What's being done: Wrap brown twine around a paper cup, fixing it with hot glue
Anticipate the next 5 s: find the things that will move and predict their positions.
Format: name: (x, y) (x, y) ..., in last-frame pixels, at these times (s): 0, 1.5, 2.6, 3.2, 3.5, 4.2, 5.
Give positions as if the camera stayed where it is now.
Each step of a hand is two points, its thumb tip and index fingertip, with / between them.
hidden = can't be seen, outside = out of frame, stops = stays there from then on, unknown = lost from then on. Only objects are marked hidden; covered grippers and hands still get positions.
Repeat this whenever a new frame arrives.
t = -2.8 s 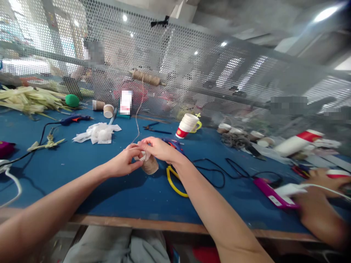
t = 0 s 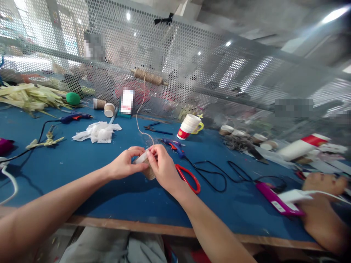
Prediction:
twine-wrapped paper cup: (148, 167) (147, 164) (154, 169) (149, 163) (147, 160) (144, 157) (144, 157)
blue hot glue gun: (175, 146) (175, 146) hidden (177, 135) (178, 146) (170, 157) (169, 159)
left hand: (149, 165)/(149, 161) (145, 161)/(144, 162) (147, 168)/(146, 170) (143, 161)/(142, 164) (142, 158)/(139, 160) (140, 154)/(137, 158) (140, 156)/(137, 158)
right hand: (149, 153)/(151, 156) (149, 152)/(150, 155) (150, 136)/(149, 139) (175, 144)/(175, 141) (169, 152)/(168, 153) (164, 162)/(169, 172) (163, 163)/(166, 170)

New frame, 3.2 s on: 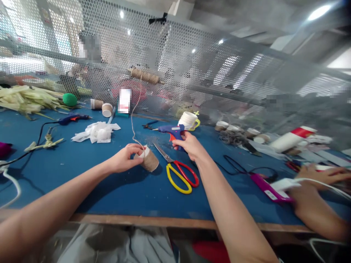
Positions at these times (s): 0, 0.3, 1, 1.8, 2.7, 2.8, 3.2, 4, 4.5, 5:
twine-wrapped paper cup: (149, 160) (147, 157) stops
blue hot glue gun: (174, 132) (176, 142) (169, 152) (168, 154) (170, 153) (170, 153) (169, 154) (171, 152) stops
left hand: (143, 159)/(142, 161) (142, 156)/(139, 158) (140, 152)/(137, 155) (140, 153)/(137, 156) (140, 153)/(137, 156) (140, 153)/(137, 156) (140, 152)/(138, 156) (140, 154)/(137, 155) stops
right hand: (173, 141)/(173, 138) (167, 149)/(167, 149) (163, 158)/(169, 168) (163, 160)/(165, 166) (163, 159)/(168, 168) (163, 159)/(167, 168) (163, 161)/(167, 169) (164, 159)/(166, 164) stops

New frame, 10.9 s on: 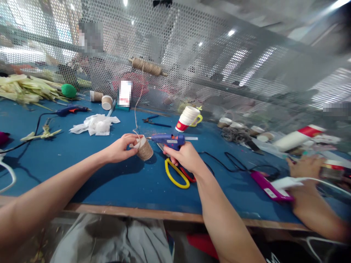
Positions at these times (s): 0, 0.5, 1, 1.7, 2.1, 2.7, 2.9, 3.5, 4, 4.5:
twine-wrapped paper cup: (144, 148) (144, 149) (145, 151) (147, 152) (149, 154) (151, 153) (151, 152) (145, 156) stops
brown twine strand: (135, 110) (135, 110) (136, 105) (141, 105) (141, 107) (144, 106) (141, 105) (136, 106) (140, 106) (139, 106)
left hand: (137, 149)/(136, 151) (137, 150)/(136, 151) (138, 152)/(137, 152) (141, 150)/(148, 142) (143, 151)/(146, 152) (142, 151)/(142, 152) (141, 152)/(142, 152) (147, 153)/(146, 151) (146, 151)/(145, 151) (146, 154)/(145, 150)
right hand: (164, 148)/(166, 154) (171, 133)/(173, 141) (141, 131)/(140, 135) (152, 136)/(155, 138) (156, 137)/(157, 139) (156, 135)/(157, 141) (157, 134)/(156, 140) (147, 142)/(148, 145) stops

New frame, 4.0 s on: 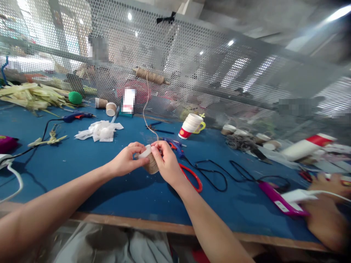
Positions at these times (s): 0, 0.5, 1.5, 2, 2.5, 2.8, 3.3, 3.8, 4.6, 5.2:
twine-wrapped paper cup: (150, 161) (149, 163) (152, 159) (152, 162) (154, 170) (154, 168) (146, 153) stops
blue hot glue gun: (175, 146) (175, 146) (175, 143) (172, 134) (149, 121) (144, 121) (172, 144) (169, 151) (169, 151) (167, 153)
brown twine strand: (144, 115) (143, 115) (141, 116) (141, 116) (139, 125) (141, 126) (137, 116) stops
left hand: (149, 159)/(148, 159) (150, 163)/(148, 158) (146, 159)/(145, 161) (147, 160)/(144, 162) (149, 166)/(147, 169) (149, 164)/(146, 167) (141, 151)/(141, 153) stops
right hand: (154, 147)/(154, 151) (151, 149)/(152, 151) (174, 149)/(175, 148) (163, 141)/(161, 143) (141, 130)/(139, 131) (138, 131)/(138, 131) (164, 152)/(165, 154) (162, 157)/(163, 161) (163, 157)/(161, 157) (161, 159)/(159, 158)

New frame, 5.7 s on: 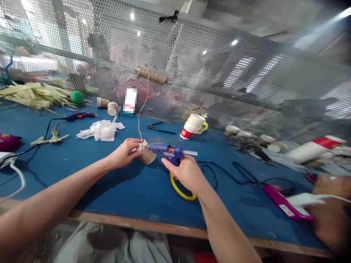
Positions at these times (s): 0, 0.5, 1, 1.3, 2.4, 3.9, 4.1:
blue hot glue gun: (171, 152) (169, 154) (174, 150) (175, 149) (174, 150) (177, 141) (178, 138)
right hand: (164, 158)/(163, 160) (163, 160)/(161, 161) (165, 157)/(170, 164) (167, 156)/(173, 165) (165, 159)/(170, 166) (171, 146)/(171, 150) (174, 140)/(175, 146)

